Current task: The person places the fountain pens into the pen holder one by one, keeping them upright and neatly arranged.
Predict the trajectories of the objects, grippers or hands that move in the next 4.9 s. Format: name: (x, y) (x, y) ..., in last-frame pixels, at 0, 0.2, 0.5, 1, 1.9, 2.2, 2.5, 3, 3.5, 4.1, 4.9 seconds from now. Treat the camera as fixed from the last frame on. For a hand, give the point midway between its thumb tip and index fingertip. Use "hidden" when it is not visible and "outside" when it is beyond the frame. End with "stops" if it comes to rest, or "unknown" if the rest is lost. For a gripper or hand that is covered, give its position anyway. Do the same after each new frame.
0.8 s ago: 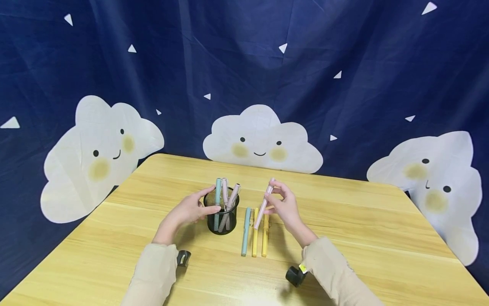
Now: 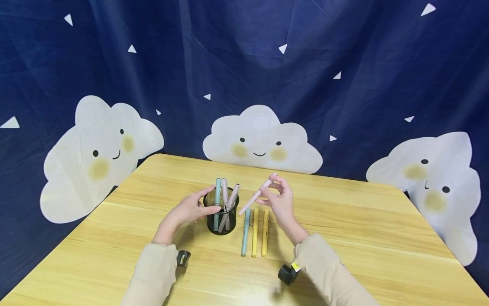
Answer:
pale pink fountain pen: (258, 194) (256, 193) (253, 192) (251, 190) (242, 193) (240, 195) (237, 198) (236, 199) (234, 201) (231, 205) (229, 208)
right hand: (263, 184) (263, 184) (262, 181) (259, 179) (252, 179) (249, 180) (244, 184) (241, 187) (239, 189) (236, 191) (236, 193)

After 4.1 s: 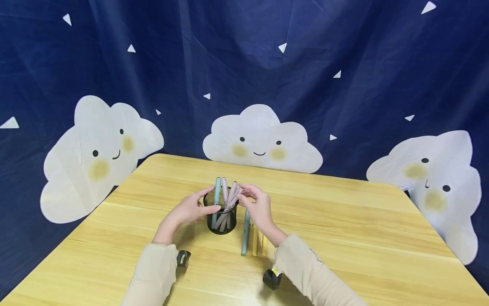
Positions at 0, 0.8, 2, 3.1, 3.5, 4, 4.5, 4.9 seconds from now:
right hand: (236, 191) (236, 193) (246, 196) (263, 202) (264, 204) (268, 206) (270, 211) (270, 214)

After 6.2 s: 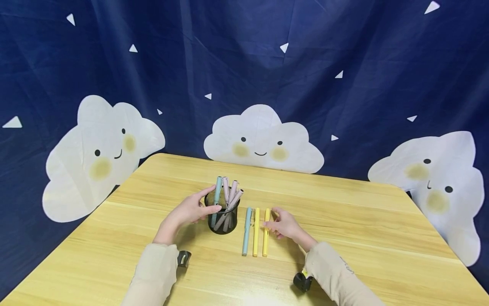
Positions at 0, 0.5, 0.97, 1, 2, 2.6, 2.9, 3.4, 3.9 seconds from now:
yellow fountain pen: (266, 232) (267, 232) (269, 232) (269, 232) (274, 225) (275, 218) (276, 215) (276, 212) (276, 209)
right hand: (266, 217) (263, 219) (264, 220) (264, 220) (272, 217) (275, 206) (275, 205) (277, 200) (277, 198)

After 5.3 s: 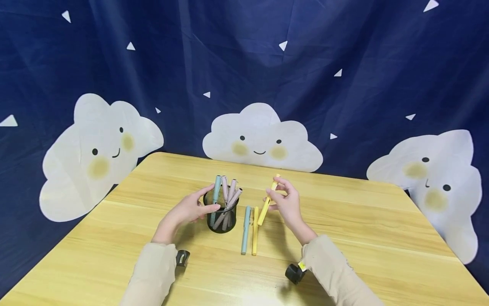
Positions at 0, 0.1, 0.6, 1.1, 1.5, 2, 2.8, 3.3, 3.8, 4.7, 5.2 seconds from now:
yellow fountain pen: (268, 201) (268, 200) (264, 194) (257, 187) (255, 185) (249, 187) (239, 192) (234, 199) (232, 201) (228, 207) (229, 208)
right hand: (269, 184) (270, 184) (269, 181) (266, 177) (262, 176) (262, 174) (247, 178) (240, 183) (238, 184) (237, 189) (246, 192)

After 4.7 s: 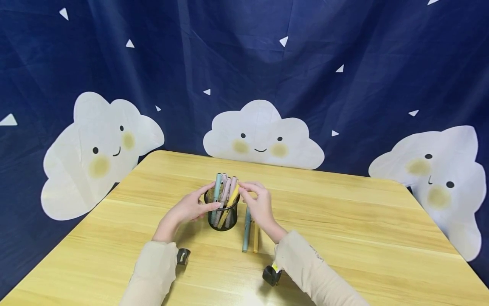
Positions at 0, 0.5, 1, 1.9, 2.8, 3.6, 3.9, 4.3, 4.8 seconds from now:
right hand: (238, 187) (246, 191) (251, 198) (256, 207) (253, 214) (258, 217) (258, 219) (257, 218) (258, 214)

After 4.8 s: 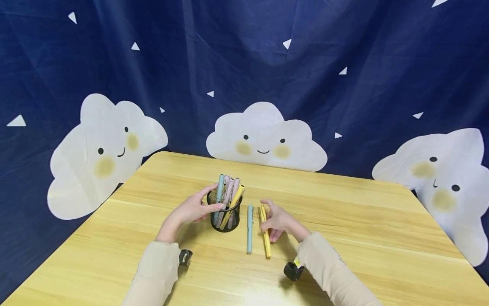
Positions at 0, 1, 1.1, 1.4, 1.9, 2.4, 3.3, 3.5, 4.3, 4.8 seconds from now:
yellow fountain pen: (265, 231) (266, 226) (266, 226) (264, 224) (263, 220) (259, 214) (259, 194) (259, 192) (256, 185) (250, 188)
right hand: (260, 216) (261, 211) (261, 210) (260, 209) (256, 208) (256, 200) (267, 179) (267, 177) (269, 174) (261, 173)

